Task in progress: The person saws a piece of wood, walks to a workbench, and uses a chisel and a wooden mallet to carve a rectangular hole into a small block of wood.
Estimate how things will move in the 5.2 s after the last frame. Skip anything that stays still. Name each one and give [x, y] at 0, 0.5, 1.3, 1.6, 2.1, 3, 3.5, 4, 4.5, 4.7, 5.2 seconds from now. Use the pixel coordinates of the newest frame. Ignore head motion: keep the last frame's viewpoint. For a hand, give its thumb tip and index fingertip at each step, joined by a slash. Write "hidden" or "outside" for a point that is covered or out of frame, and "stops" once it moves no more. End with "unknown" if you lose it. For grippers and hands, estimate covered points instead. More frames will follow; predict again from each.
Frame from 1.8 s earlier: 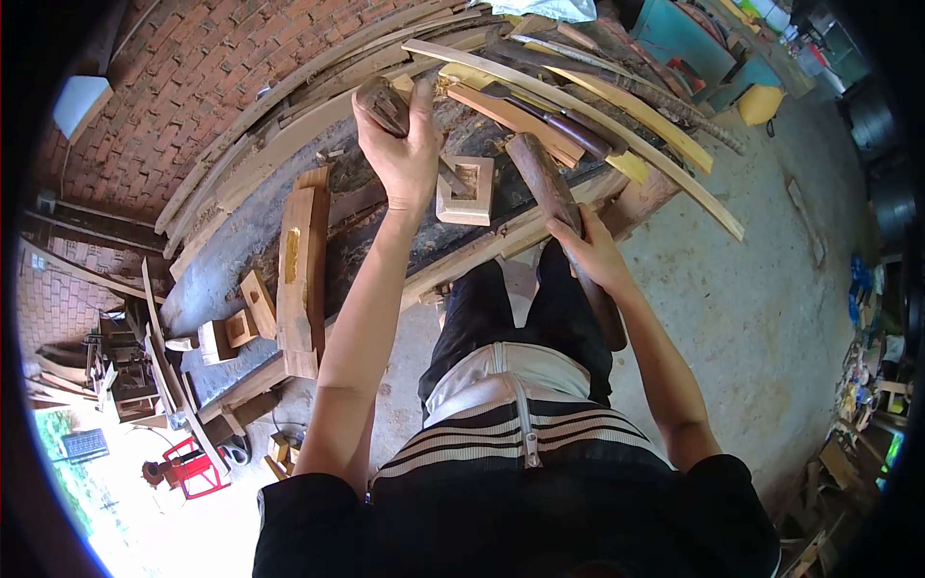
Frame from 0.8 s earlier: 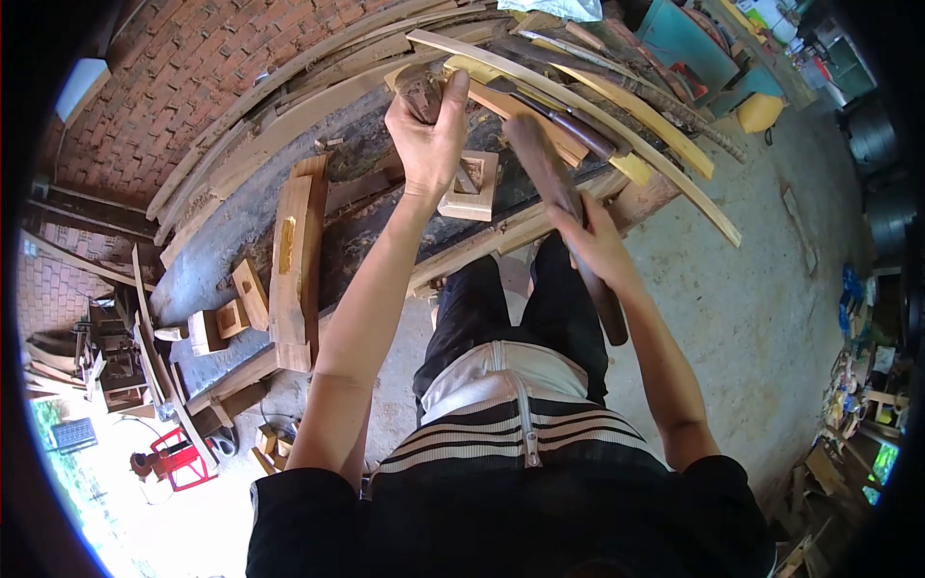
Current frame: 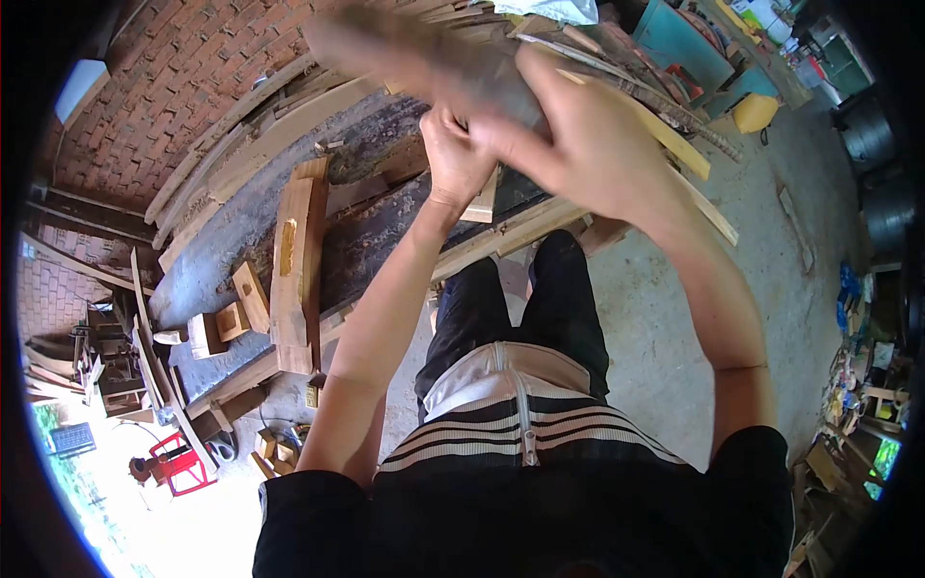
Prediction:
wooden-handled chisel: [460, 123] [465, 118] [436, 264] [385, 162] [427, 108] [445, 119] [426, 201] [374, 160] [426, 117] [434, 116] [451, 128]
dark wooden club mallet: [484, 90] [529, 96] [526, 203] [526, 202] [525, 200] [485, 89] [523, 195] [523, 202] [526, 202] [549, 121] [538, 58]
left hand: [492, 117]/[474, 105] [497, 112]/[483, 97] [474, 220]/[459, 232] [423, 121]/[414, 149] [471, 95]/[462, 114] [485, 110]/[472, 115] [473, 168]/[460, 184] [412, 123]/[402, 147] [468, 104]/[458, 123] [474, 106]/[467, 123] [486, 128]/[473, 129]
right hand: [493, 136]/[525, 92] [507, 126]/[528, 84] [511, 210]/[536, 194] [510, 209]/[534, 196] [509, 211]/[535, 200] [471, 126]/[504, 74] [507, 207]/[539, 191] [508, 215]/[535, 196] [508, 211]/[532, 201] [518, 110]/[530, 115] [473, 95]/[498, 28]

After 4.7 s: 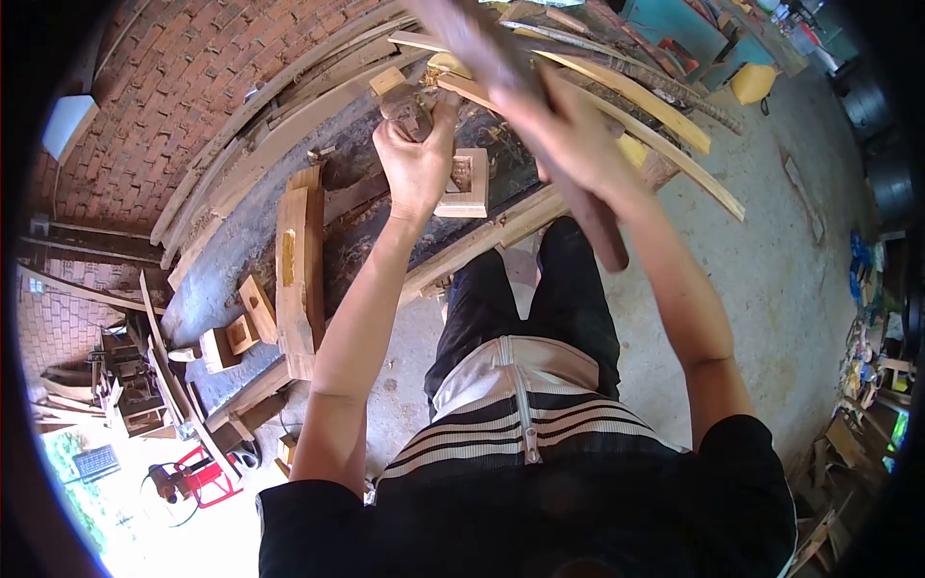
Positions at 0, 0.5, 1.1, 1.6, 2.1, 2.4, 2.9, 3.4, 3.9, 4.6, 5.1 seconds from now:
wooden-handled chisel: [410, 116] [429, 126] [349, 130] [306, 150] [361, 118] [385, 101] [481, 110] [494, 123] [360, 82] [417, 81] [475, 93]
dark wooden club mallet: [528, 108] [489, 45] [504, 203] [510, 206] [518, 206] [525, 190] [560, 50] [548, 125] [563, 159] [493, 25] [499, 91]
small pale wood block with rectangular hole: [462, 184] [462, 184] [429, 195] stops
left hand: [450, 101]/[445, 119] [466, 122]/[452, 124] [393, 110]/[382, 134] [318, 111]/[335, 141] [376, 82]/[377, 88] [427, 76]/[427, 90] [499, 111]/[489, 96] [512, 123]/[496, 108] [386, 60]/[390, 89] [436, 66]/[428, 65] [489, 93]/[475, 80]
right hand: [490, 101]/[510, 103] [418, 96]/[446, 19] [488, 216]/[516, 197] [488, 209]/[502, 205] [500, 211]/[518, 206] [506, 194]/[524, 189] [547, 69]/[546, 32] [534, 160]/[545, 125] [549, 181]/[557, 153] [473, 61]/[486, 41] [484, 125]/[486, 71]

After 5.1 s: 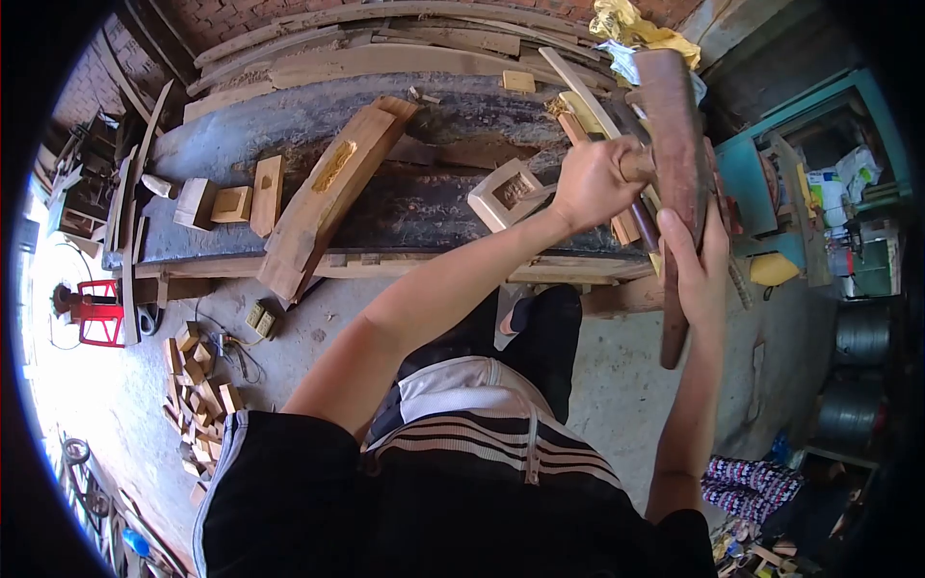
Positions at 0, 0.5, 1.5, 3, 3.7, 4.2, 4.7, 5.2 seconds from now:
wooden-handled chisel: [632, 168] [505, 96] [558, 92] [620, 116] [644, 143] [645, 144] [587, 106] [543, 87]
dark wooden club mallet: [684, 199] [585, 254] [588, 258] [611, 267] [696, 181] [711, 185] [672, 225] [562, 259]
left hand: [642, 177]/[638, 159] [537, 83]/[536, 110] [587, 99]/[570, 94] [645, 133]/[619, 109] [655, 161]/[638, 134] [655, 167]/[641, 134] [612, 123]/[586, 109] [578, 86]/[552, 90]
right hand: [664, 215]/[679, 176] [571, 253]/[580, 247] [580, 252]/[575, 255] [604, 262]/[601, 269] [711, 162]/[715, 152] [691, 179]/[711, 159] [659, 213]/[660, 203] [550, 258]/[564, 250]

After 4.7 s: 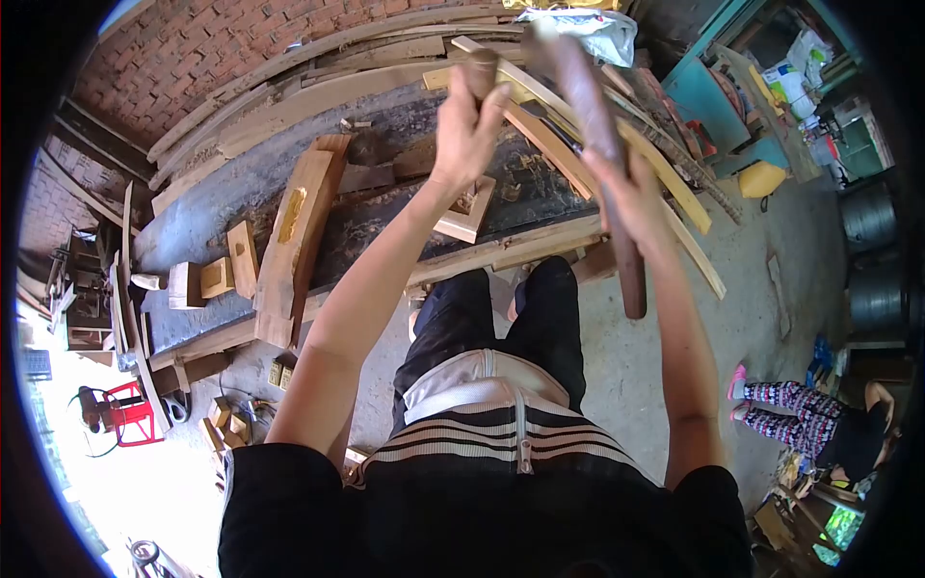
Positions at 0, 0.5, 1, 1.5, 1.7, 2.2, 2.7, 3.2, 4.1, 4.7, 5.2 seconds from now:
wooden-handled chisel: [480, 79] [430, 79] [465, 73] [483, 87] [506, 96] [578, 143] [549, 123] [464, 76] [529, 102] [563, 132] [568, 135]
dark wooden club mallet: [610, 162] [522, 233] [525, 232] [548, 235] [565, 219] [636, 163] [644, 193] [623, 224] [611, 215] [678, 173] [698, 151]
left hand: [507, 86]/[482, 82] [460, 65]/[442, 78] [512, 68]/[489, 102] [527, 84]/[507, 108] [545, 95]/[533, 94] [588, 152]/[584, 131] [575, 133]/[570, 125] [502, 71]/[486, 100] [552, 103]/[542, 99] [577, 139]/[569, 128] [577, 146]/[566, 136]
right hand: [587, 154]/[594, 146] [506, 236]/[524, 224] [511, 234]/[515, 228] [536, 230]/[539, 236] [554, 221]/[557, 228] [620, 192]/[635, 171] [628, 204]/[631, 196] [609, 229]/[612, 226] [596, 223]/[600, 218] [664, 186]/[662, 178] [672, 174]/[664, 143]

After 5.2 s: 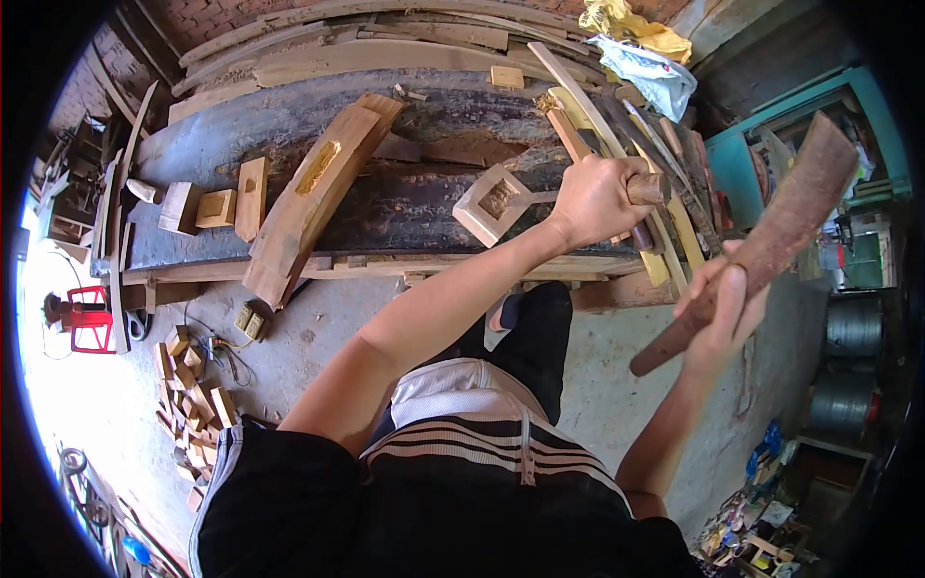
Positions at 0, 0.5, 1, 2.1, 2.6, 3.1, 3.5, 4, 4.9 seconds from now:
wooden-handled chisel: [639, 189] [636, 188] [544, 78] [638, 194] [642, 202] [568, 99] [579, 112] [640, 203] [629, 193]
dark wooden club mallet: [757, 257] [679, 244] [663, 286] [677, 258] [748, 278] [670, 274] [660, 278] [741, 267] [678, 261]
left hand: [644, 202]/[636, 189] [646, 205]/[644, 185] [580, 84]/[562, 109] [650, 206]/[647, 188] [650, 214]/[646, 197] [600, 111]/[588, 129] [614, 121]/[590, 137] [652, 214]/[646, 200] [640, 211]/[638, 192]
right hand: [732, 271]/[729, 236] [660, 257]/[665, 239] [654, 290]/[653, 283] [682, 273]/[676, 256] [713, 288]/[717, 263] [653, 287]/[661, 274] [643, 289]/[650, 283] [713, 280]/[720, 250] [667, 277]/[670, 252]

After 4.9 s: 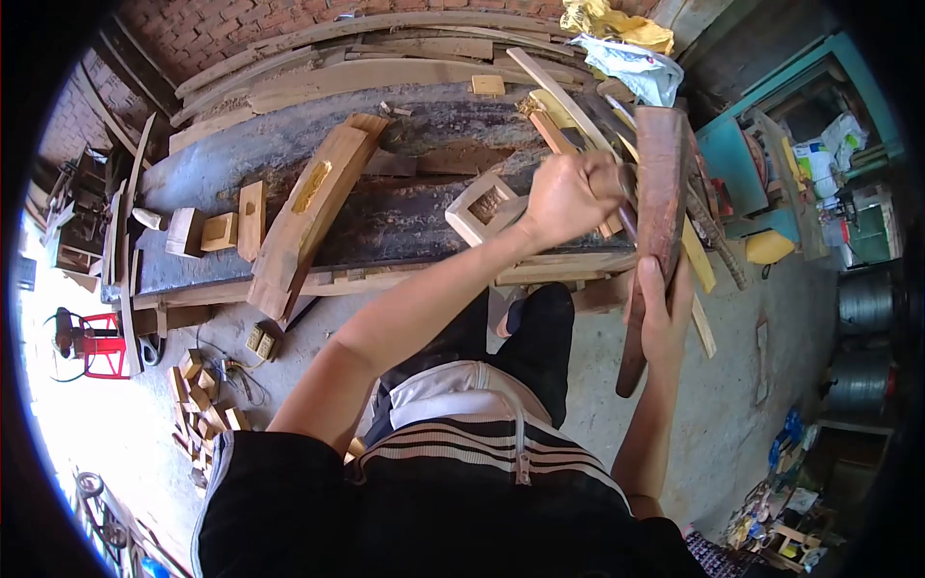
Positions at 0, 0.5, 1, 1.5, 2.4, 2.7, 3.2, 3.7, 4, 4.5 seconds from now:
wooden-handled chisel: [604, 182] [521, 84] [550, 89] [593, 116] [583, 128] [507, 89] [536, 83] [549, 93] [557, 97] [590, 125]
dark wooden club mallet: [658, 243] [656, 272] [647, 275] [740, 213] [645, 170] [634, 243] [640, 284] [627, 278] [626, 271] [649, 159]
left hand: [616, 198]/[614, 180] [552, 79]/[532, 90] [586, 92]/[556, 84] [620, 127]/[591, 109] [611, 137]/[589, 120] [545, 85]/[530, 87] [576, 83]/[553, 85] [587, 96]/[561, 92] [593, 99]/[566, 94] [618, 132]/[595, 116]
right hand: [645, 258]/[650, 235] [652, 274]/[643, 277] [644, 277]/[637, 277] [745, 201]/[709, 185] [620, 178]/[645, 151] [625, 244]/[625, 237] [632, 283]/[630, 285] [620, 278]/[622, 274] [621, 269]/[618, 270] [628, 157]/[639, 147]

